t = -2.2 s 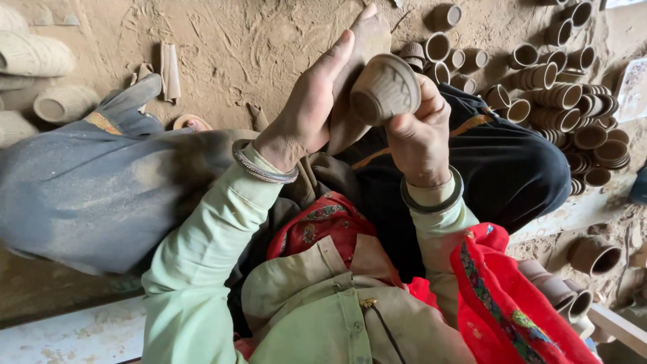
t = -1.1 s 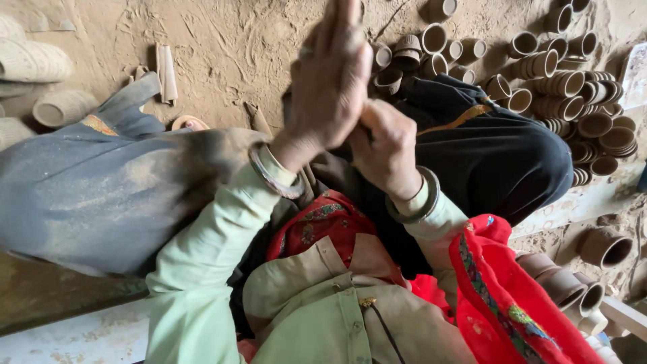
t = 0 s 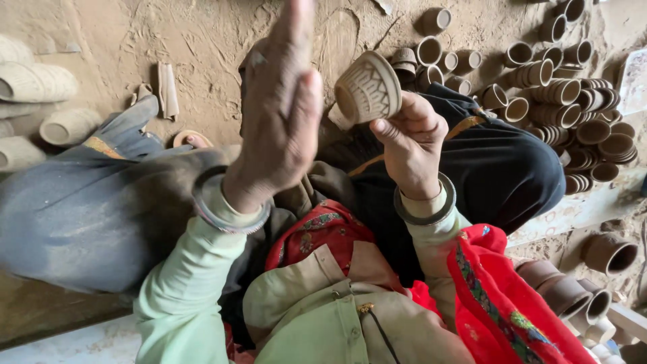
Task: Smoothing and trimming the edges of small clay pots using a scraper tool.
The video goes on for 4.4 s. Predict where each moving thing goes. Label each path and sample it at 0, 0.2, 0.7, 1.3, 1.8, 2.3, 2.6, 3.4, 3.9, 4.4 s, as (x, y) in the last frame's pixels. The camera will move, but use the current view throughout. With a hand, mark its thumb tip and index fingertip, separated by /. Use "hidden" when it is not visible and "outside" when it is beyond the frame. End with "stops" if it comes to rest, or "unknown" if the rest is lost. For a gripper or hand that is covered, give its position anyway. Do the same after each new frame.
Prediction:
flat brown sandpaper sheet: (261, 76) (294, 100) (324, 87) (316, 94) (329, 82) (332, 55) (326, 54) (342, 73) (330, 84) (348, 90)
small patterned clay pot: (368, 88) (385, 75) (377, 87) (393, 79) (369, 90) (378, 90) (391, 81) (385, 81) (383, 90) (375, 94)
left hand: (299, 65)/outside (372, 123)/(381, 74) (363, 84)/(366, 39) (381, 109)/(378, 64) (353, 84)/(359, 51) (315, 58)/(348, 18) (309, 55)/(337, 59) (353, 89)/(359, 45) (362, 97)/(354, 35) (403, 127)/(411, 72)
right hand: (374, 122)/(382, 92) (379, 113)/(388, 84) (373, 119)/(382, 95) (388, 108)/(395, 86) (371, 120)/(369, 102) (403, 117)/(403, 93) (416, 106)/(411, 88) (398, 112)/(383, 82) (375, 121)/(377, 104) (378, 111)/(376, 88)

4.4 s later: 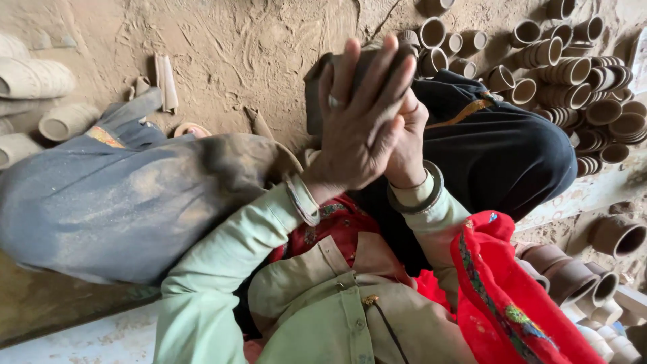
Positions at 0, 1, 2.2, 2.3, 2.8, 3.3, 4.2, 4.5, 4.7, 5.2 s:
flat brown sandpaper sheet: (344, 81) (335, 46) (309, 47) (328, 56) (318, 68) (334, 62) (355, 85) (291, 52) (289, 47) (312, 95)
small patterned clay pot: (373, 85) (357, 92) (374, 75) (372, 67) (379, 79) (382, 83) (388, 89) (397, 127) (380, 123) (366, 127)
left hand: (401, 118)/(408, 61) (322, 53)/(358, 35) (296, 23)/outside (303, 34)/(324, 2) (364, 76)/(373, 24) (385, 88)/(392, 28) (338, 74)/(367, 44) (274, 56)/(277, 27) (282, 59)/(284, 18) (354, 148)/(370, 78)
right hand: (376, 102)/(374, 79) (355, 128)/(359, 99) (389, 107)/(386, 83) (370, 106)/(373, 82) (366, 114)/(367, 87) (371, 104)/(370, 88) (427, 66)/(376, 66) (399, 84)/(368, 130) (380, 85)/(349, 124) (384, 92)/(345, 103)

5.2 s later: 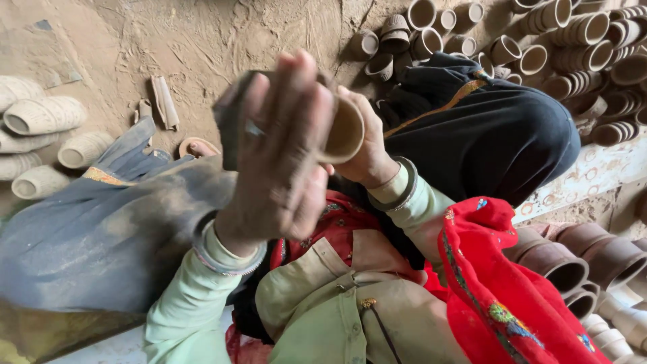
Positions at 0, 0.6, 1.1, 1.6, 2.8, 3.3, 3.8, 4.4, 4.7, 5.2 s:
flat brown sandpaper sheet: (258, 111) (292, 93) (241, 255) (124, 326) hidden hidden hidden (208, 65) (216, 54) (252, 63)
small patterned clay pot: (338, 128) (308, 174) (333, 96) (193, 203) hidden hidden hidden hidden hidden hidden
small patterned clay pot: (379, 67) (379, 67) (379, 67) (379, 67) (379, 67) (379, 67) (379, 67) (370, 71) (347, 65) (297, 78)
left hand: (315, 156)/(312, 86) (322, 92)/(313, 55) (226, 271)/(213, 211) (73, 332)/(84, 249) (108, 182)/(74, 169) (70, 168)/(46, 162) unknown
right hand: (353, 88)/(310, 107) (324, 141)/(301, 138) (371, 109)/(350, 40) (219, 248)/(220, 202) (327, 88)/(334, 73) unknown

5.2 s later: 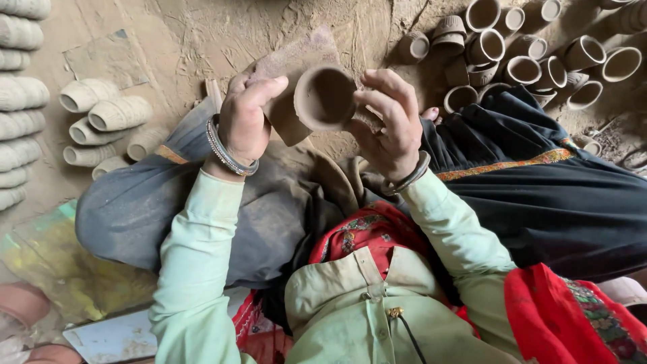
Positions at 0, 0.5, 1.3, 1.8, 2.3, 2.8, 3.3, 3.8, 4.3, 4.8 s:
flat brown sandpaper sheet: (288, 81) (288, 90) (287, 101) (297, 107) (303, 107) (325, 109) (277, 44) (299, 70) (327, 53) outside
small patterned clay pot: (327, 98) (325, 119) (349, 85) (349, 91) (356, 99) (362, 79) (349, 99) (351, 118) (365, 77) (440, 44)
left hand: (274, 80)/(281, 71) (281, 101)/(291, 79) (276, 90)/(287, 76) (287, 98)/(300, 79) (291, 105)/(302, 91) (325, 126)/(336, 78) (287, 59)/(282, 23) (277, 75)/(288, 53) (330, 73)/(347, 28) (520, 48)/outside
right hand: (341, 122)/(356, 98) (346, 134)/(359, 100) (378, 105)/(361, 94) (377, 104)/(359, 82) (386, 104)/(367, 76) (368, 109)/(361, 88) (361, 132)/(354, 120) (380, 125)/(361, 105) (402, 79)/(390, 61) (490, 53)/(466, 27)

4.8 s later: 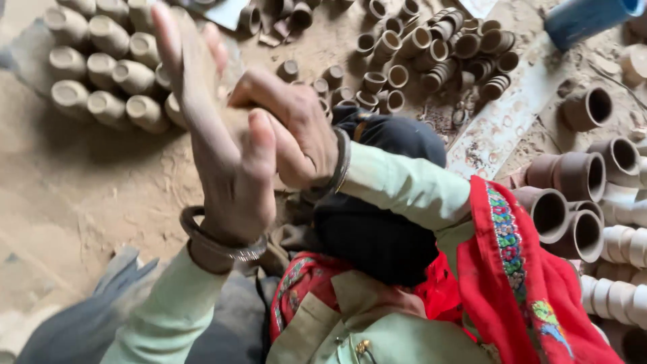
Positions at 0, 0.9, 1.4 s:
flat brown sandpaper sheet: (200, 76) (179, 144) (160, 109)
small patterned clay pot: (235, 126) (204, 143) (192, 150)
left hand: (245, 117)/(207, 57) (204, 144)/(172, 102) (175, 117)/(167, 79)
right hand: (255, 120)/(243, 111) (219, 171)/(206, 162) (210, 146)/(215, 134)

